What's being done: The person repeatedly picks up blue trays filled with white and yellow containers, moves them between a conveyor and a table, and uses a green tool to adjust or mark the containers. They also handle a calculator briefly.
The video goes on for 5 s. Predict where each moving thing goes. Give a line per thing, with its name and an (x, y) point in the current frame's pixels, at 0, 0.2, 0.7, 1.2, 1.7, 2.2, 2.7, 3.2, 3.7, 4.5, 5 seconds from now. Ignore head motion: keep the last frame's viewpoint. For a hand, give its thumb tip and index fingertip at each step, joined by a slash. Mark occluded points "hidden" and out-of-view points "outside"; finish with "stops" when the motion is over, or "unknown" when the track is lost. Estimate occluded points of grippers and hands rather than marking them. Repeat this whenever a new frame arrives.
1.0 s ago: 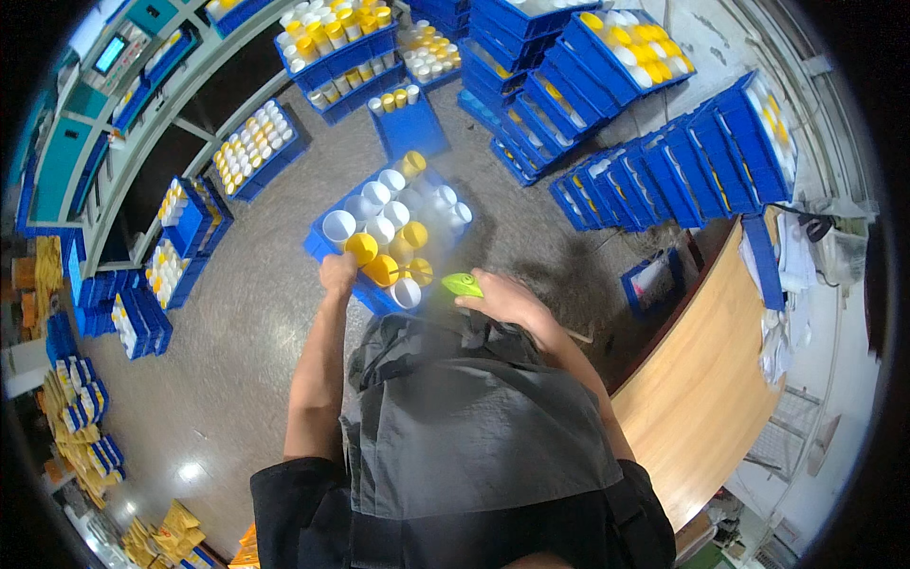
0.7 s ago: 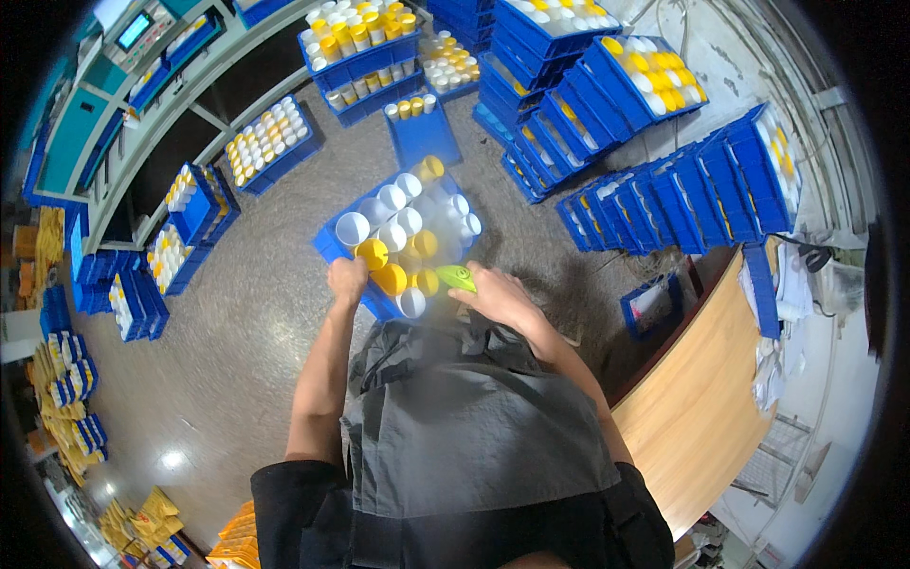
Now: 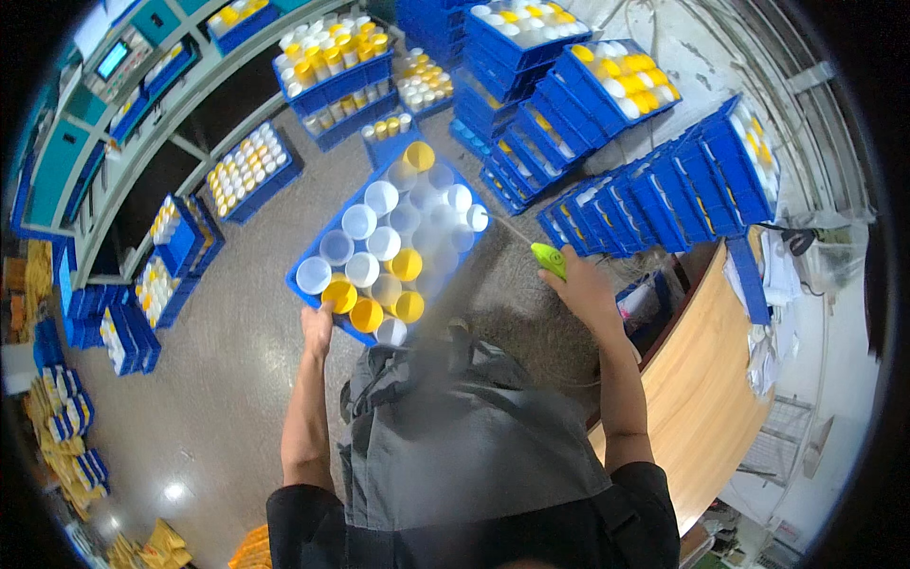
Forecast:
blue tray of white and yellow cups: (388, 239) (396, 236) (382, 237) (359, 167) (347, 41) outside outside outside stops
green-handled tool: (547, 257) (557, 241) (664, 357) hidden hidden hidden hidden hidden hidden hidden hidden
left hand: (328, 300)/(334, 304) (329, 303)/(332, 297) (315, 319)/(315, 309) (298, 200)/(300, 203) (234, 68)/(229, 67) (202, 178)/(204, 189) (137, 119)/(135, 125) (139, 78)/(125, 83) (138, 45)/(138, 41) (150, 12)/(153, 12) (157, 4)/(156, 4)
right hand: (538, 276)/(560, 261) (554, 263)/(576, 251) (665, 315)/(677, 322) (452, 145)/(467, 145) (414, 44)/(415, 47) outside outside/(321, 4) outside outside outside outside

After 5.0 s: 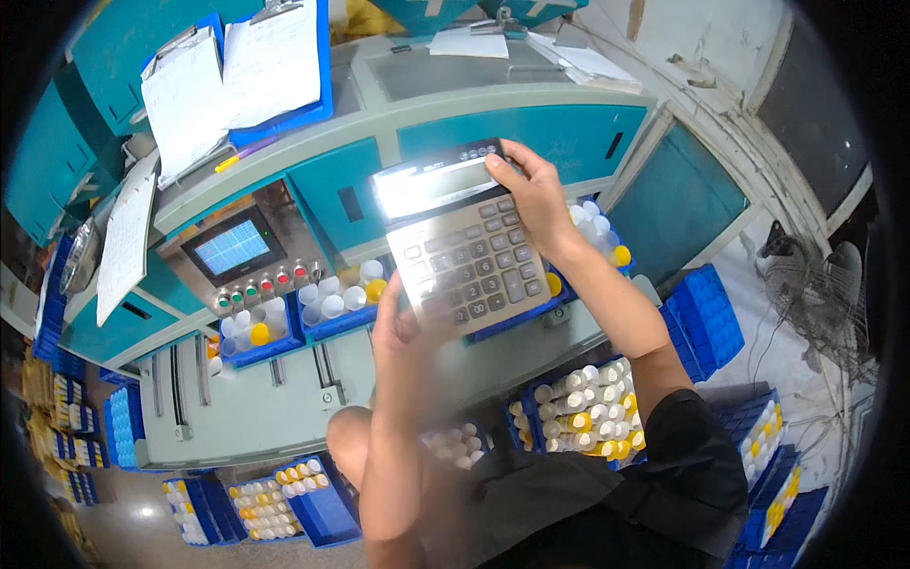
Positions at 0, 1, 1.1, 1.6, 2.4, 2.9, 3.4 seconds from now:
silver desk calculator: (461, 239) (451, 268) (452, 265) (447, 282) (420, 237) (427, 83) (427, 83)
left hand: (445, 317)/(416, 269) (450, 338)/(421, 295) (454, 335)/(424, 292) (437, 322)/(413, 298) (429, 311)/(394, 283) (479, 363)/(459, 329) (524, 385)/(513, 361)
right hand: (487, 158)/(479, 151) (515, 321)/(511, 236) (520, 324)/(514, 237) (526, 340)/(508, 247) (508, 256)/(483, 237) (435, 117)/(425, 120) (381, 427)/(368, 423)

